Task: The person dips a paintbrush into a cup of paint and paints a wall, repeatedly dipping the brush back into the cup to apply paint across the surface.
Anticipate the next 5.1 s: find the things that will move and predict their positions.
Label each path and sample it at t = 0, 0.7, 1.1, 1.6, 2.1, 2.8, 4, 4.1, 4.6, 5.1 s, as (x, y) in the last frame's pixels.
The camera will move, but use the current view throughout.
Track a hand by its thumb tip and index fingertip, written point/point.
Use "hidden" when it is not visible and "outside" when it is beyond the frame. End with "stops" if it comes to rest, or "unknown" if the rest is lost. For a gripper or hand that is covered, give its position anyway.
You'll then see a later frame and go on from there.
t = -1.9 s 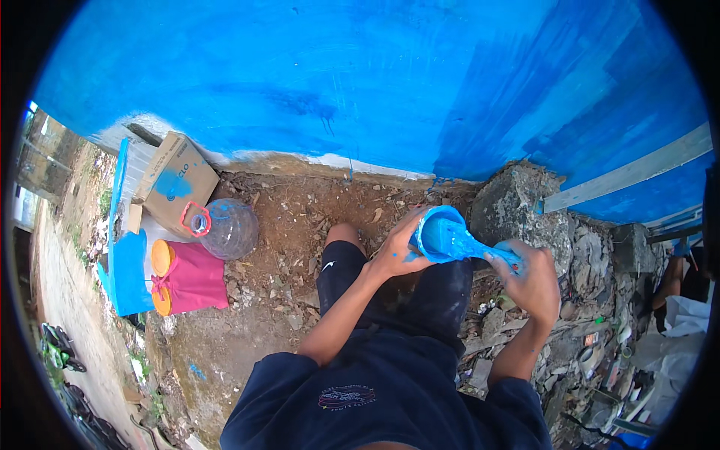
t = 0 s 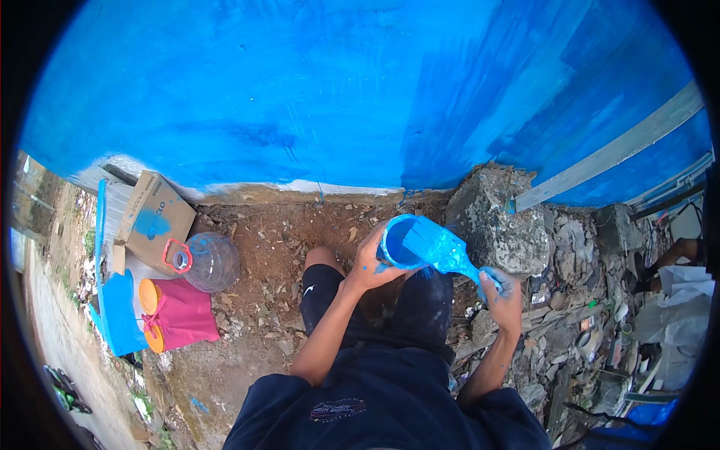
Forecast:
blue paint cup: (404, 242) (399, 239) (398, 242) (391, 252) (383, 253) (381, 257) (381, 259) (382, 259) (375, 260) hidden
blue paintbrush: (452, 256) (441, 258) (463, 237) (555, 109) (455, 210) (495, 157) (440, 207) (446, 205) (496, 130) (430, 207)
left hand: (413, 263)/(401, 222) (410, 260)/(394, 218) (408, 262)/(394, 224) (402, 270)/(388, 236) (397, 271)/(382, 241) (395, 275)/(380, 246) (396, 277)/(380, 245) (394, 277)/(379, 246) (389, 274)/(372, 246) unknown
right hand: (478, 276)/(474, 278) (470, 276)/(467, 277) (485, 262)/(475, 264) (553, 152)/(537, 151) (458, 221)/(447, 229) (495, 187)/(480, 190) (448, 215)/(435, 225) (450, 211)/(438, 222) (499, 166)/(480, 179) (440, 212)/(432, 223)

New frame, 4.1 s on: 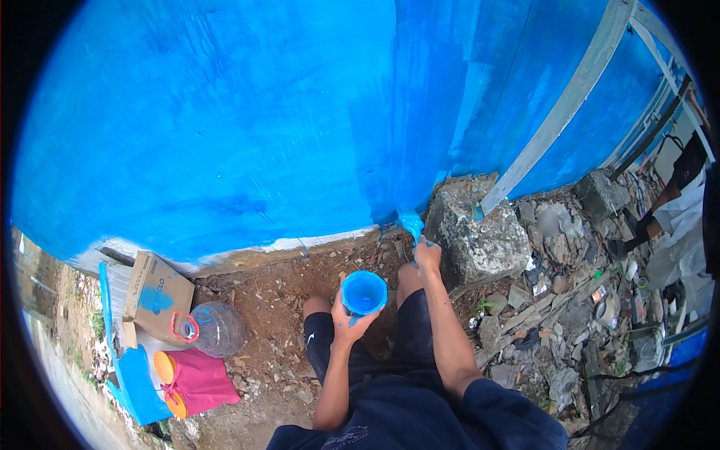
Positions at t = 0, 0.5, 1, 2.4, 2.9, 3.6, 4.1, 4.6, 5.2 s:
blue paint cup: (363, 294) (357, 296) hidden (350, 298) (349, 299) (357, 297) (349, 303) stops
blue paintbrush: (415, 229) (430, 148) (402, 235) (466, 68) (422, 210) (425, 183) (461, 145) (469, 131) (498, 76)
right hand: (420, 233)/(412, 247) (441, 180)/(429, 197) (412, 238)/(407, 249) (475, 118)/(456, 137) (433, 229)/(422, 240) (432, 205)/(421, 216) (473, 173)/(459, 184) (479, 160)/(471, 165) (509, 118)/(490, 130)

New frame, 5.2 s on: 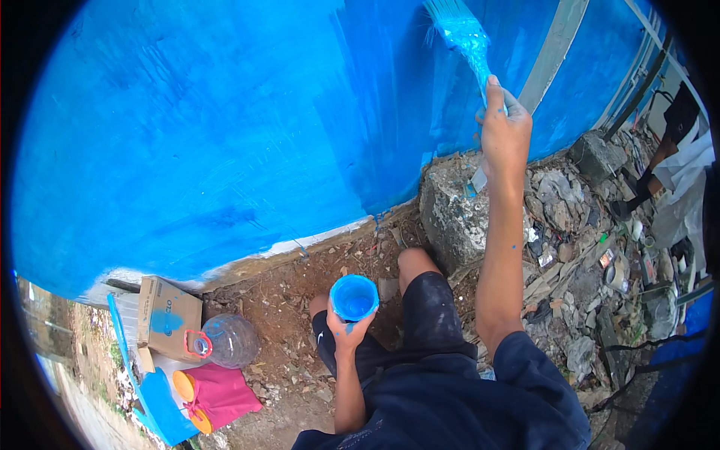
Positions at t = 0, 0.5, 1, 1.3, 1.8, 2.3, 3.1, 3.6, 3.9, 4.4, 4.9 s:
blue paintbrush: (472, 47) (440, 181) (455, 170) (440, 181) (444, 186) (450, 179) (456, 132) (460, 131) (469, 147) (472, 127) (476, 78)
right hand: (490, 89)/(473, 104) (448, 193)/(445, 207) (463, 188)/(455, 197) (446, 190)/(443, 202) (450, 196)/(449, 210) (461, 190)/(457, 201) (467, 153)/(459, 167) (473, 148)/(463, 166) (478, 162)/(472, 175) (486, 154)/(473, 166) (493, 110)/(479, 125)

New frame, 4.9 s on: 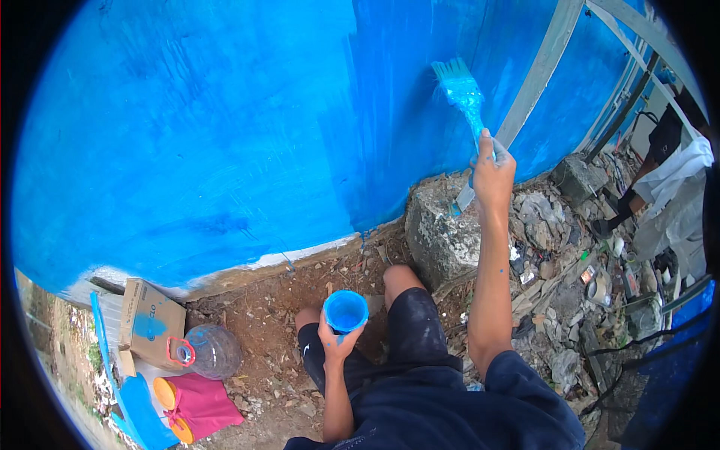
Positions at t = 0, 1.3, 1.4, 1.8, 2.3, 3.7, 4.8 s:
blue paintbrush: (469, 102) outside outside (441, 144) (480, 5) (431, 37) (458, 47)
right hand: (483, 132)/(469, 146) outside/(508, 7) outside (456, 167)/(442, 182) (487, 38)/(478, 45) (443, 72)/(424, 89) (481, 88)/(456, 110)

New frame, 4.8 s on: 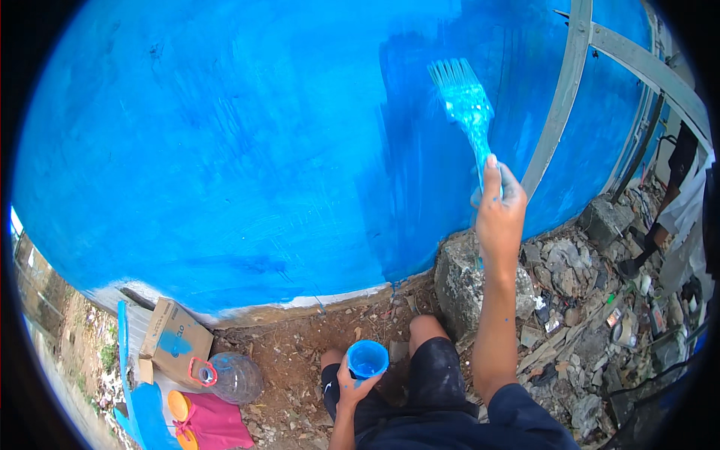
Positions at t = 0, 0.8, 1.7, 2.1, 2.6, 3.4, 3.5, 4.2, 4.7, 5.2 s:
blue paintbrush: (474, 117) (448, 144) (447, 146) (432, 271) (490, 94) (432, 246) (437, 211) (417, 269) (418, 192) (420, 262)
left hand: (383, 371)/(364, 351) (385, 366)/(365, 346) (379, 373)/(358, 353) (379, 372)/(357, 352) (378, 374)/(356, 355) (372, 376)/(351, 356) (374, 375)/(353, 356) (377, 376)/(356, 358) (377, 378)/(356, 360) (372, 372)/(347, 351)
right hand: (493, 156)/(473, 176) (452, 203)/(461, 186) (460, 187)/(472, 170) (441, 287)/(446, 280) (490, 138)/(499, 126) (441, 255)/(431, 265) (450, 228)/(436, 239) (422, 286)/(416, 295) (436, 220)/(423, 237) (430, 284)/(427, 289)

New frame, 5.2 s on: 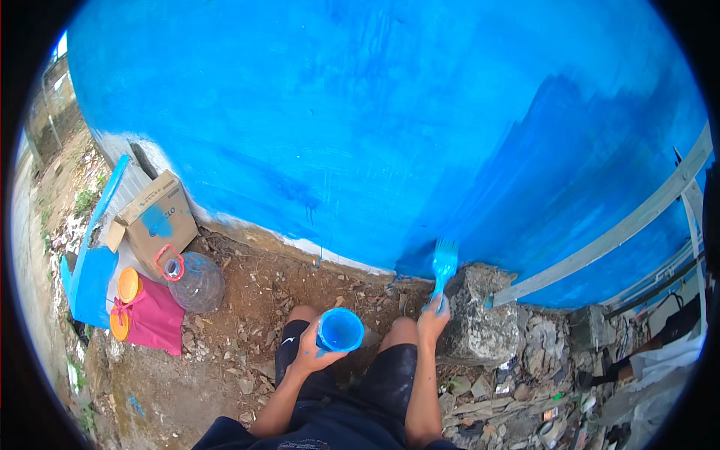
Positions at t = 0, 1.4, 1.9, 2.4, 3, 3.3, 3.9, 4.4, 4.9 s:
blue paint cup: (340, 332) (354, 322) (355, 334) (354, 319) (375, 350) (372, 349) (355, 333) (343, 319) (338, 322)
blue paintbrush: (444, 270) (419, 319) (438, 316) (405, 328) (382, 348) (389, 351) (396, 338) (430, 307) (550, 310)
left hand: (351, 348)/(339, 318) (365, 339)/(355, 311) (360, 351)/(350, 320) (356, 337)/(346, 300) (371, 366)/(374, 328) (371, 367)/(373, 330) (362, 350)/(355, 320) (352, 337)/(341, 306) (351, 339)/(338, 308)
right hand: (443, 295)/(435, 298) (415, 353)/(411, 345) (442, 347)/(436, 346) (437, 350)/(437, 344) (391, 354)/(397, 347) (398, 358)/(403, 352) (422, 360)/(423, 356) (448, 337)/(436, 336) (543, 345)/(532, 342)

